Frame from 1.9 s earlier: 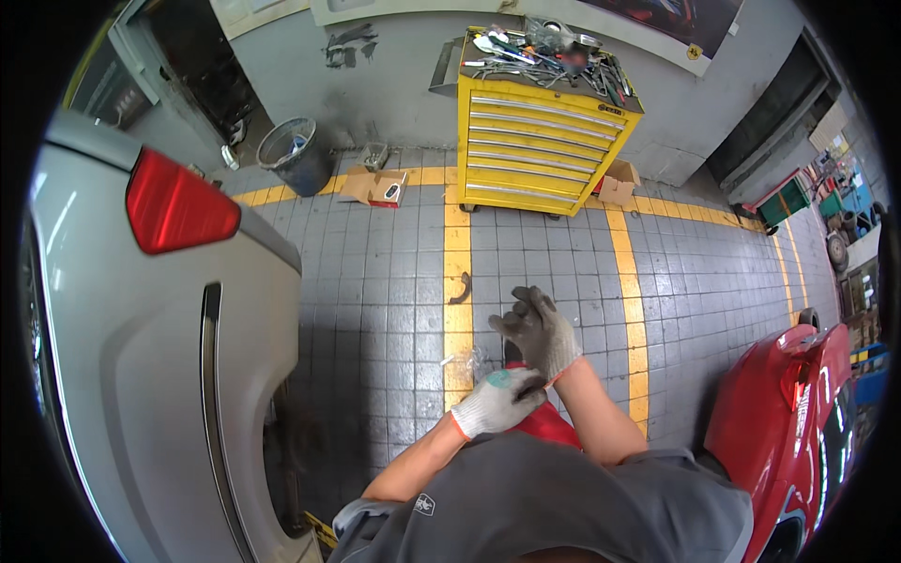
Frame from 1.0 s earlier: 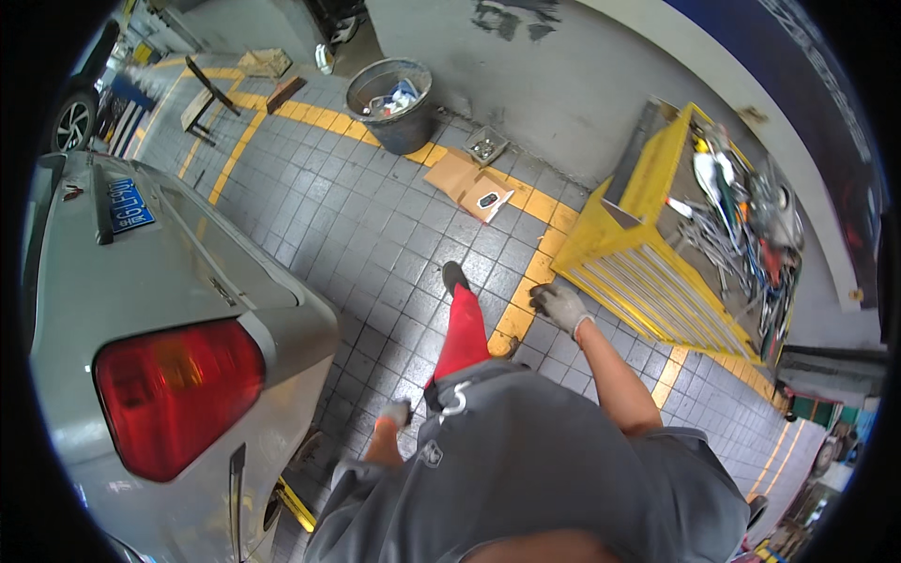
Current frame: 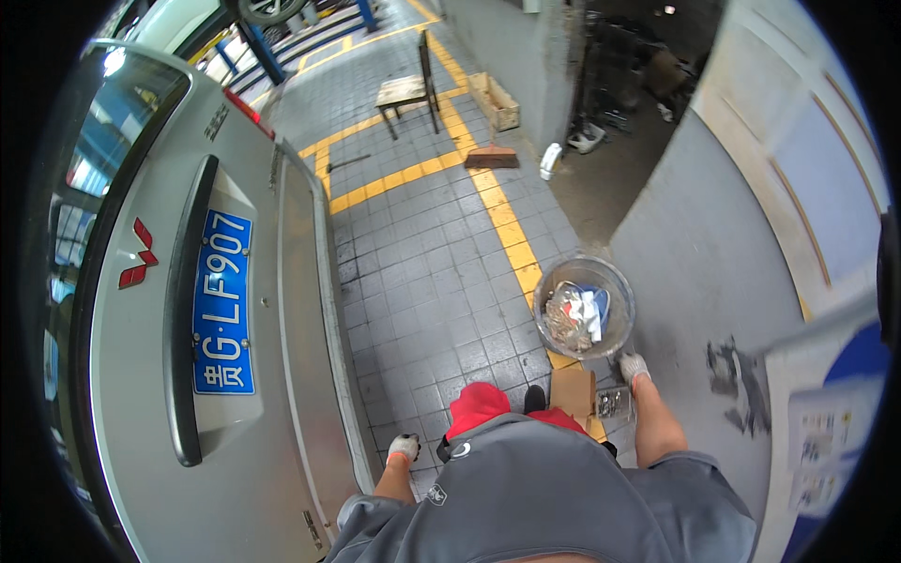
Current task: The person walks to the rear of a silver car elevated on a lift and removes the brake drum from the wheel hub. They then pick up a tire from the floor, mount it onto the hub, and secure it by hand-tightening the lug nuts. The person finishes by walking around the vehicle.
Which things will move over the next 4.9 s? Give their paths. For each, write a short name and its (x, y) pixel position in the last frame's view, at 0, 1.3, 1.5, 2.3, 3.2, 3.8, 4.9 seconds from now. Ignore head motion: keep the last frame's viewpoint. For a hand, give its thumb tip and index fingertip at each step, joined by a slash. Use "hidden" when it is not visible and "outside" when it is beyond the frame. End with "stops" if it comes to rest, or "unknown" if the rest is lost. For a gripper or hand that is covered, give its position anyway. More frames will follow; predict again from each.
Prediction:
left hand: (416, 439)/(418, 440) (348, 183)/(351, 194) (328, 148)/(331, 156) (276, 183)/(279, 193) (262, 216)/(267, 219) (248, 236)/(257, 242) (248, 262)/(243, 264)
right hand: (617, 356)/(612, 361) (430, 117)/(430, 120) (397, 117)/(396, 121) (320, 129)/(324, 130) (229, 193)/(236, 192) (234, 243)/(237, 248) (223, 278)/(224, 287)

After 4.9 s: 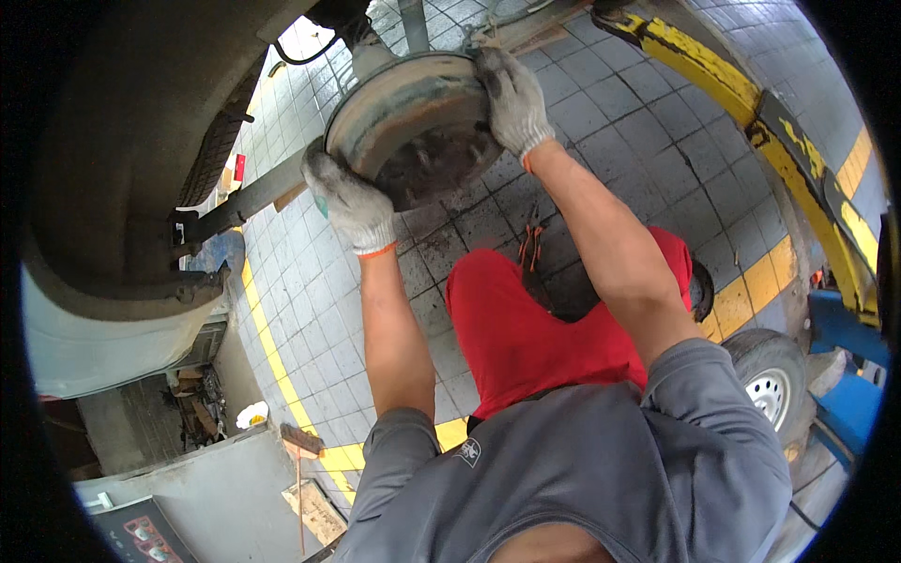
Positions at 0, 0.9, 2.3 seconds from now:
round metal brake drum: (414, 131) (438, 122) (429, 149)
left hand: (354, 161)/(317, 139) (355, 108)/(348, 71) (298, 166)/(301, 130)
right hand: (492, 61)/(492, 48) (539, 107)/(512, 95) (542, 79)/(509, 59)

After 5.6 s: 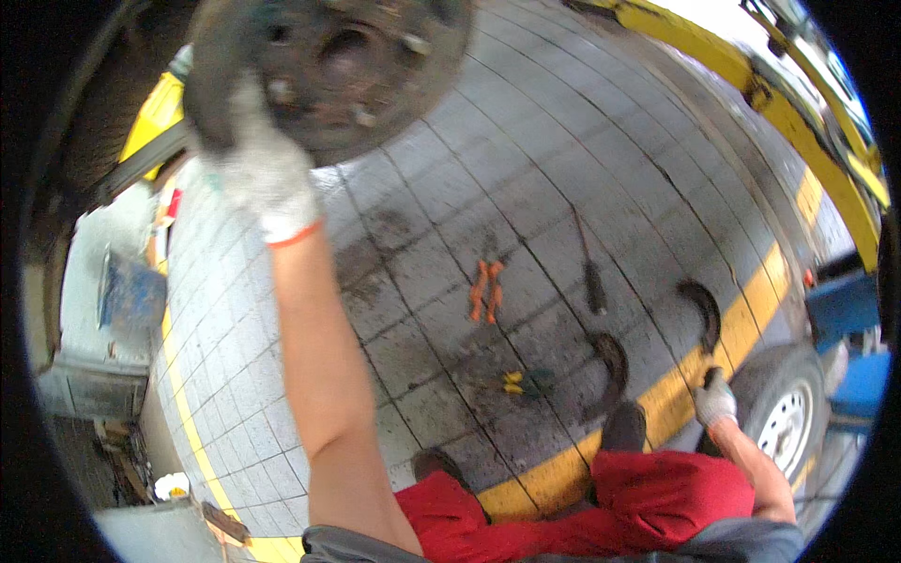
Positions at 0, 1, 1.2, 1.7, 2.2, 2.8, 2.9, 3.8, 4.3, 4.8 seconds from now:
round metal brake drum: (335, 59) (347, 50) (348, 51) (347, 51) (334, 54) (330, 50) (337, 47) (327, 47) (321, 47) (341, 41)
green and black handled screwdriver: (710, 376) (440, 113) (425, 116) (381, 64) (236, 73) (306, 29) (251, 18) (367, 57) (409, 29) outside
left hand: (242, 57)/(197, 67) (273, 51)/(216, 60) (280, 55)/(218, 63) (287, 51)/(221, 62) (278, 55)/(200, 64) (292, 55)/(210, 60) (291, 57)/(220, 55) (289, 53)/(200, 61) (289, 55)/(198, 61) (294, 50)/(220, 58)
right hand: (703, 376)/(710, 362) (489, 220)/(356, 89) (490, 169)/(368, 83) (348, 121)/(303, 21) (231, 148)/(188, 50) (285, 103)/(234, 2) (243, 101)/outside (325, 97)/outside (358, 93)/outside (335, 69)/outside

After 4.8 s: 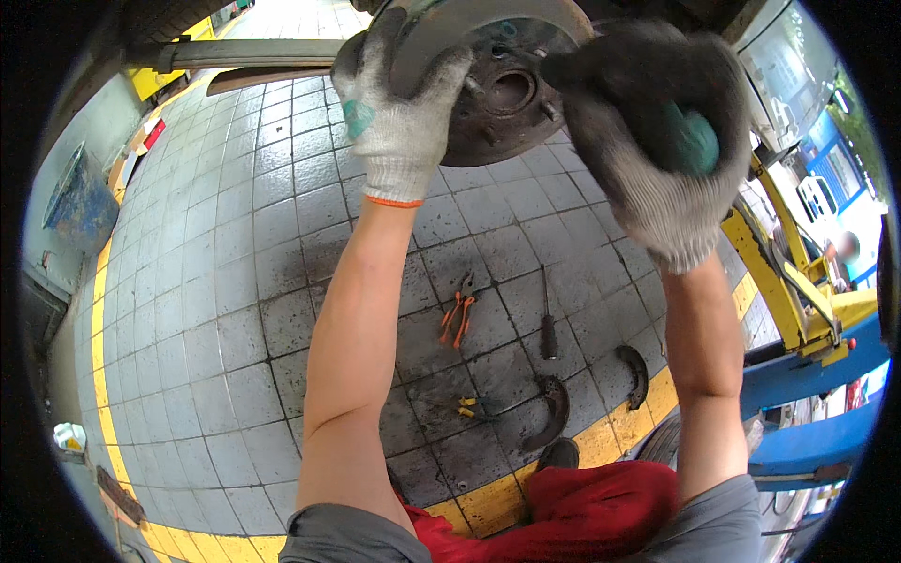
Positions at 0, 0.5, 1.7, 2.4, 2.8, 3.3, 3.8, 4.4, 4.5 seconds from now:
round metal brake drum: (493, 77) (485, 76) (488, 78) (482, 82) (493, 91) (499, 83) (483, 73) (484, 62) (480, 59)
green and black handled screwdriver: (650, 115) (625, 101) (574, 133) (590, 147) (601, 157) (582, 168) (672, 136) (618, 138) (612, 144)
left hand: (451, 60)/(392, 22) (456, 63)/(400, 21) (450, 51)/(411, 2) (405, 86)/(387, 47) (409, 77)/(358, 44) (424, 49)/(377, 8) (443, 43)/(372, 7) (447, 58)/(375, 14) (445, 56)/(374, 14)
right hand: (565, 120)/(604, 50) (542, 109)/(585, 19) (570, 89)/(566, 89) (588, 66)/(603, 51) (600, 50)/(606, 52) (598, 73)/(588, 74) (715, 99)/(704, 94) (579, 148)/(627, 95) (566, 151)/(606, 99)

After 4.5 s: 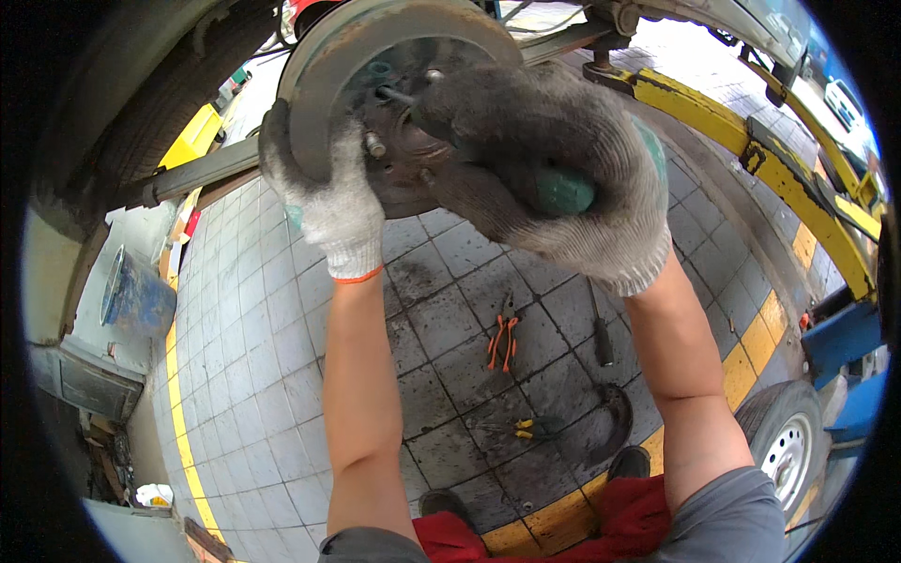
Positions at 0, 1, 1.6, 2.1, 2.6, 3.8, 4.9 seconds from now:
round metal brake drum: (394, 101) (393, 110) (387, 108) (398, 120) (403, 118) (372, 142) (405, 124)
green and black handled screwdriver: (507, 158) (490, 162) (480, 143) (512, 57) (528, 110) hidden hidden
left hand: (352, 120)/(280, 108) (369, 122)/(287, 100) (358, 122)/(286, 105) (361, 117)/(285, 104) (334, 126)/(274, 113) (314, 102)/(287, 71) (331, 168)/(280, 154)
right hand: (462, 188)/(458, 113) (428, 206)/(433, 120) (392, 170)/(394, 95) unknown

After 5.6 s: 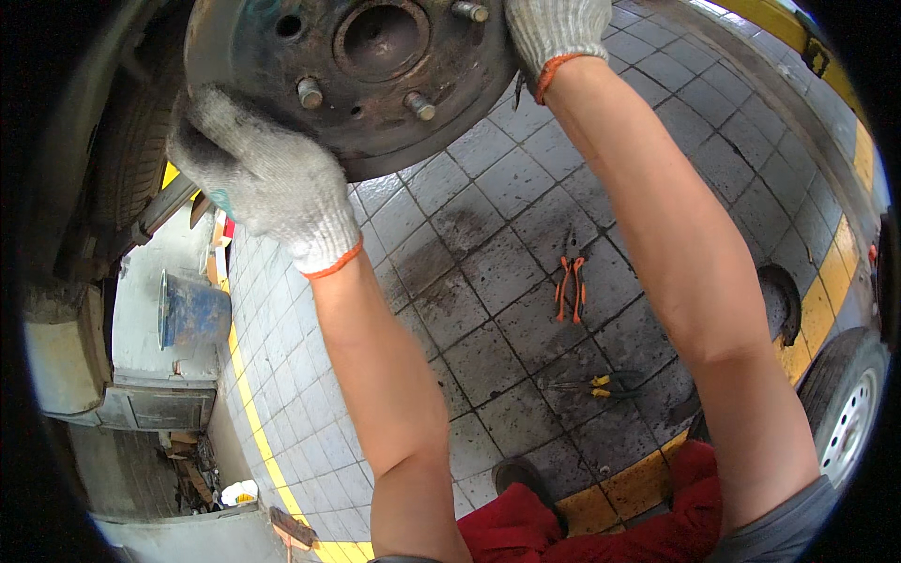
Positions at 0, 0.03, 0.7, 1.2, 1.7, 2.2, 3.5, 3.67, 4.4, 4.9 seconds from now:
round metal brake drum: (355, 53) (356, 51) hidden hidden (474, 138) (474, 138) (328, 54) (329, 49) (309, 46) (323, 38)
green and black handled screwdriver: (521, 77) (523, 80) (696, 136) (776, 348) (762, 361) hidden (728, 411) stops
right hand: outside outside outside (770, 317)/(778, 307) (756, 323)/(762, 302) (719, 348)/(723, 332) (365, 5)/outside outside (355, 11)/outside outside

